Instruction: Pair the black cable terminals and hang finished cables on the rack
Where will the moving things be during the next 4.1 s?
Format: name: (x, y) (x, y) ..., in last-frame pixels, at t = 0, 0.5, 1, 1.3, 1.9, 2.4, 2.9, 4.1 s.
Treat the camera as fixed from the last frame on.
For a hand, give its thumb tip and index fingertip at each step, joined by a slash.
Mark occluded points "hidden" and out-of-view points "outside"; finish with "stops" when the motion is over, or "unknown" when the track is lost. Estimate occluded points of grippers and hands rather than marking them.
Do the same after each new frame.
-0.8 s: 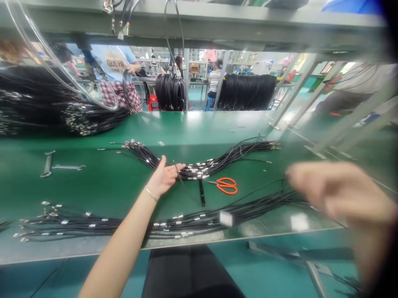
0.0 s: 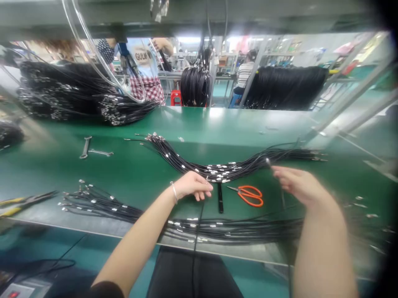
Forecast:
black cable with metal terminals: (197, 232) (203, 220) (212, 217) (211, 219) (234, 232) stops
left hand: (215, 189)/(213, 191) (216, 188)/(209, 192) (219, 184)/(218, 184) (221, 186)/(220, 186) (236, 213)/(235, 215) (236, 214)/(237, 213) (235, 211)/(237, 210) (235, 209)/(235, 211)
right hand: (267, 173)/(268, 168) (222, 192)/(224, 194) (217, 205)/(220, 206) (217, 204)/(218, 206) (222, 188)/(234, 198) (222, 189)/(233, 199) (220, 189)/(231, 200) (219, 188)/(230, 202)

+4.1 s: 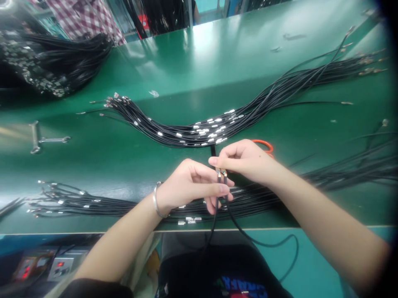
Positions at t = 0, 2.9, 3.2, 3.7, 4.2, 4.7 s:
black cable with metal terminals: hidden hidden hidden (295, 75) (186, 227) (177, 224)
left hand: (233, 191)/(234, 190) (60, 152)/(79, 162) (205, 120)/(210, 138) (157, 104)/(182, 112) (200, 158)/(202, 160) (197, 133)/(196, 133)
right hand: (206, 161)/(225, 175) (321, 130)/(321, 125) (239, 129)/(235, 127) outside/(356, 71) (304, 171)/(301, 172) (247, 142)/(237, 140)

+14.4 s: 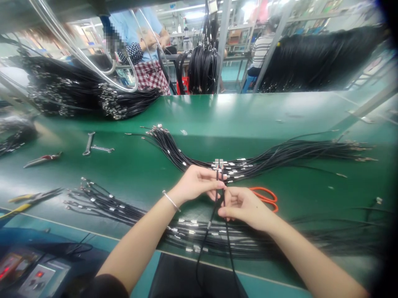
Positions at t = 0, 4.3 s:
left hand: (227, 186)/(227, 179) (232, 226)/(238, 222)

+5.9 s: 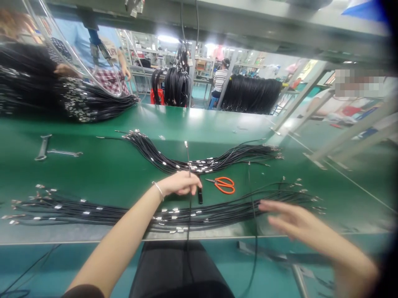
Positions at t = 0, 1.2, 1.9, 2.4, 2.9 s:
black cable with metal terminals: (188, 240) (191, 208) (191, 207) (208, 207) (210, 206)
left hand: (201, 180)/(199, 184) (198, 168)/(199, 169) (201, 171)/(202, 171) (211, 185)/(212, 185) (212, 186)/(214, 180)
right hand: (271, 221)/(264, 207) (198, 190)/(206, 187) (197, 194)/(205, 189) (207, 166)/(214, 177) (205, 166)/(217, 177)

